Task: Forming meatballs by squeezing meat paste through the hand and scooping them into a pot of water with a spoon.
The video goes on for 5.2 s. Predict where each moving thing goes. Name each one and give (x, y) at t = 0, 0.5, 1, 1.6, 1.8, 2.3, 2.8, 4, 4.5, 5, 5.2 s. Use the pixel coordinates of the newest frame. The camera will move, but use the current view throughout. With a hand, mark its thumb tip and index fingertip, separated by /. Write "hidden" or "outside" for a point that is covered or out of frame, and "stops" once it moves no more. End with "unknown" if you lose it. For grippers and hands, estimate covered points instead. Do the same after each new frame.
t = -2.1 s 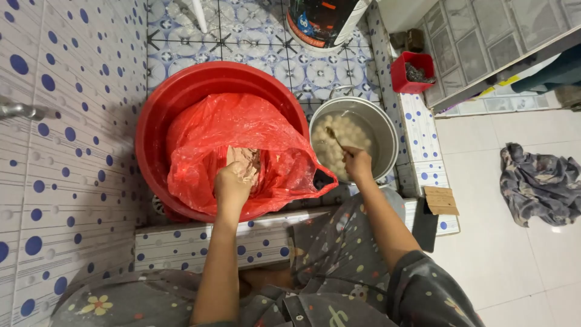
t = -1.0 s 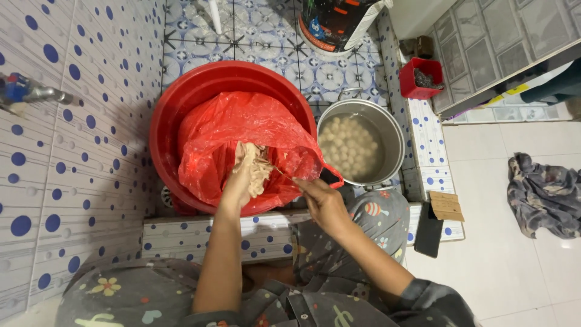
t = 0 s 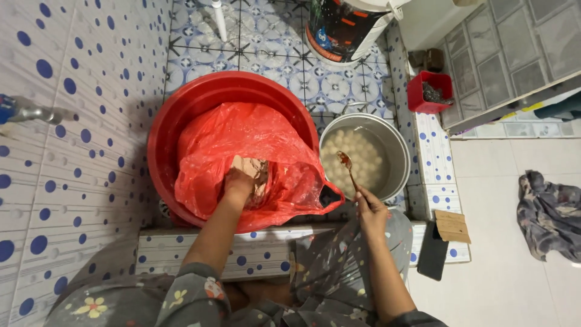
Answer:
gold metal spoon: (350, 173) (366, 167) (371, 165) (366, 165) (366, 165) (377, 168) (377, 168) (373, 171) stops
left hand: (247, 182)/(244, 179) (235, 186)/(230, 181) (239, 193)/(229, 185) (263, 196)/(254, 160) (270, 177)/(267, 161) (243, 171)/(241, 162) (219, 150)/(249, 170) (255, 175)/(246, 171) (262, 164)/(256, 156) (250, 160)/(238, 166) (266, 163)/(261, 153)
right hand: (359, 194)/(357, 187) (370, 189)/(371, 181) (374, 189)/(376, 181) (370, 188)/(371, 180) (369, 187)/(371, 180) (377, 188)/(380, 180) stops

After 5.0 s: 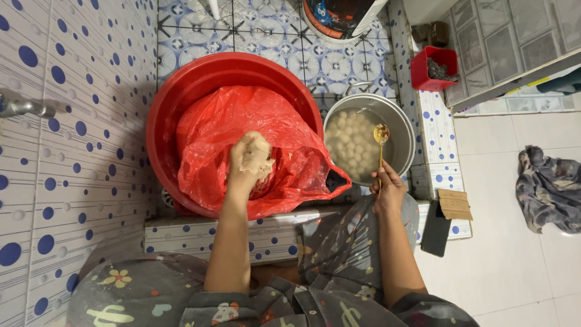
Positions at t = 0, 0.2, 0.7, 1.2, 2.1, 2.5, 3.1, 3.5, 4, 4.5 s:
gold metal spoon: (381, 150) (381, 150) (314, 137) (284, 150) (370, 129) (363, 149) (367, 146) (373, 147) (381, 145) (386, 145)
lump of beige meat paste: (255, 154) (259, 153) (267, 159) (255, 154) (254, 153) (254, 158) (256, 164) (251, 165) (258, 170) (261, 170)
left hand: (260, 143)/(248, 149) (277, 145)/(271, 136) (282, 149)/(272, 150) (274, 146)/(273, 142) (258, 165)/(262, 157) (250, 163)/(251, 160) (257, 156)/(255, 157) (247, 146)/(245, 143) (264, 147)/(256, 152) (271, 160)/(262, 154)
right hand: (382, 168)/(384, 161) (383, 169)/(385, 160) (338, 164)/(329, 149) (308, 170)/(295, 160) (378, 146)/(376, 139) (374, 159)/(369, 155) (375, 167)/(373, 161) (380, 165)/(379, 159) (386, 164)/(386, 157) (389, 163)/(389, 155)

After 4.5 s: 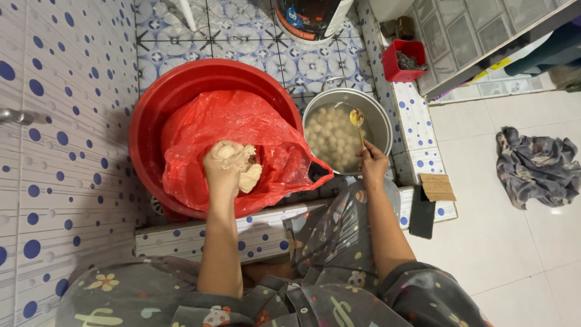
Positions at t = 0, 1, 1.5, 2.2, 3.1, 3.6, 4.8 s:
gold metal spoon: (360, 132) (352, 130) (285, 132) (262, 146) (351, 119) (362, 128) (355, 134)
lump of beige meat paste: (238, 163) (235, 161) (239, 150) (238, 152) (237, 160) (241, 164) (237, 160)
beige meatball: hidden (227, 149) (235, 144) (245, 140) hidden hidden hidden
left hand: (247, 153)/(238, 147) (256, 149)/(241, 151) (255, 149)/(247, 135) (249, 147)/(249, 144) (244, 172)/(247, 160) (238, 171)/(240, 164) (243, 147)/(232, 151)
right hand: (365, 149)/(364, 141) (360, 149)/(359, 141) (311, 157)/(299, 143) (287, 161)/(274, 152) (359, 136)/(358, 130) (368, 145)/(368, 138) (360, 152)/(362, 146)

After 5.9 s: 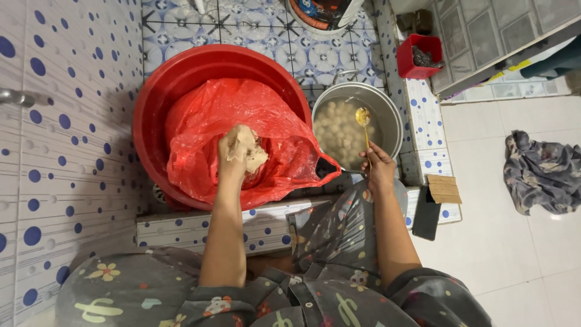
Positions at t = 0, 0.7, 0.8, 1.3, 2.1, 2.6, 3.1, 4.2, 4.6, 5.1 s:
gold metal spoon: (366, 132) (344, 123) (325, 123) (261, 137) (338, 131) (320, 133) (283, 162) (306, 162) stops
beige meatball: hidden hidden hidden (240, 141) (325, 118) hidden hidden hidden hidden hidden
left hand: (251, 133)/(251, 144) (251, 142)/(250, 141) (252, 137)/(253, 140) (260, 146)/(253, 144) (259, 147)/(254, 147) (265, 140)/(252, 146) (282, 138)/(269, 123) (246, 127)/(249, 131) (259, 142)/(252, 142) (252, 128)/(252, 127)
right hand: (369, 149)/(371, 142) (355, 145)/(355, 136) (342, 145)/(341, 136) (293, 158)/(277, 146) (351, 147)/(345, 140) (338, 153)/(331, 147) (298, 172)/(289, 167) (324, 178)/(317, 170) stops

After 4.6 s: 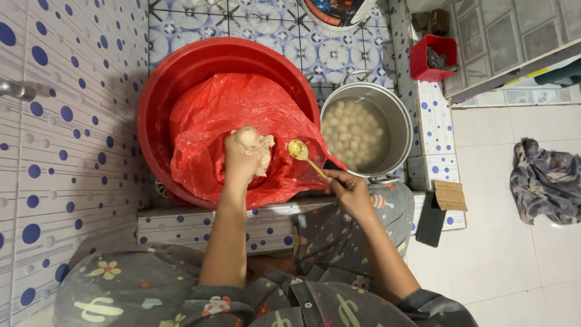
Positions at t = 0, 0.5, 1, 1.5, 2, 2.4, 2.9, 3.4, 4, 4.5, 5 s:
gold metal spoon: (312, 163) (312, 165) (311, 165) (311, 165) (313, 159) (288, 138) (283, 151) (351, 134) (298, 153) (289, 157) (302, 156)
lump of beige meat paste: (255, 148) (254, 145) (256, 148) (256, 146) (255, 145) (263, 151) (248, 148) (256, 144) (260, 142) (259, 137) (250, 142)
beige meatball: hidden hidden hidden hidden hidden (255, 139) (263, 140) (340, 120) hidden hidden hidden
left hand: (266, 142)/(259, 141) (260, 128)/(261, 127) (271, 144)/(263, 140) (269, 140)/(262, 132) (265, 131)/(265, 134) (276, 145)/(264, 135) (265, 147)/(264, 138) (268, 142)/(262, 142) (270, 125)/(252, 135) (285, 142)/(279, 133) (249, 119)/(244, 124)
right hand: (329, 182)/(324, 171) (329, 183)/(323, 173) (329, 183)/(323, 174) (329, 183)/(323, 173) (331, 179)/(325, 169) (318, 161)/(305, 151) (307, 170)/(296, 161) (363, 149)/(358, 143) (319, 169)/(312, 164) (307, 164)/(299, 159) (329, 171)/(316, 163)

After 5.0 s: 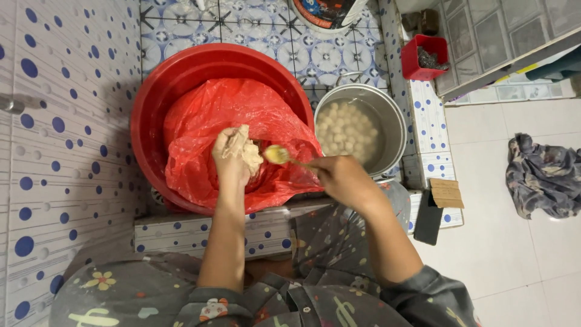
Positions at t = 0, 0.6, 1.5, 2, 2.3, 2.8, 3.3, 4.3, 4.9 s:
gold metal spoon: (294, 162) (315, 155) (314, 156) (314, 156) (313, 153) (269, 141) (277, 160) (346, 122) (282, 175)
lump of beige meat paste: (242, 149) (243, 149) (248, 151) (252, 151) (253, 151) (257, 159) (241, 151) (250, 150) (252, 150)
beige meatball: hidden hidden hidden hidden hidden (245, 144) (258, 150) hidden hidden
left hand: (241, 126)/(236, 131) (238, 127)/(243, 140) (255, 138)/(250, 130) (265, 143)/(255, 145) (264, 139)/(261, 135) (267, 143)/(258, 148) (260, 153)/(261, 144) (269, 138)/(253, 147) (256, 140)/(250, 124)
right hand: (322, 175)/(309, 168) (337, 175)/(329, 166) (335, 175)/(328, 167) (335, 175)/(328, 167) (335, 173)/(328, 164) (304, 160)/(287, 149) (304, 171)/(294, 166) (358, 140)/(352, 133) (308, 179)/(300, 176)

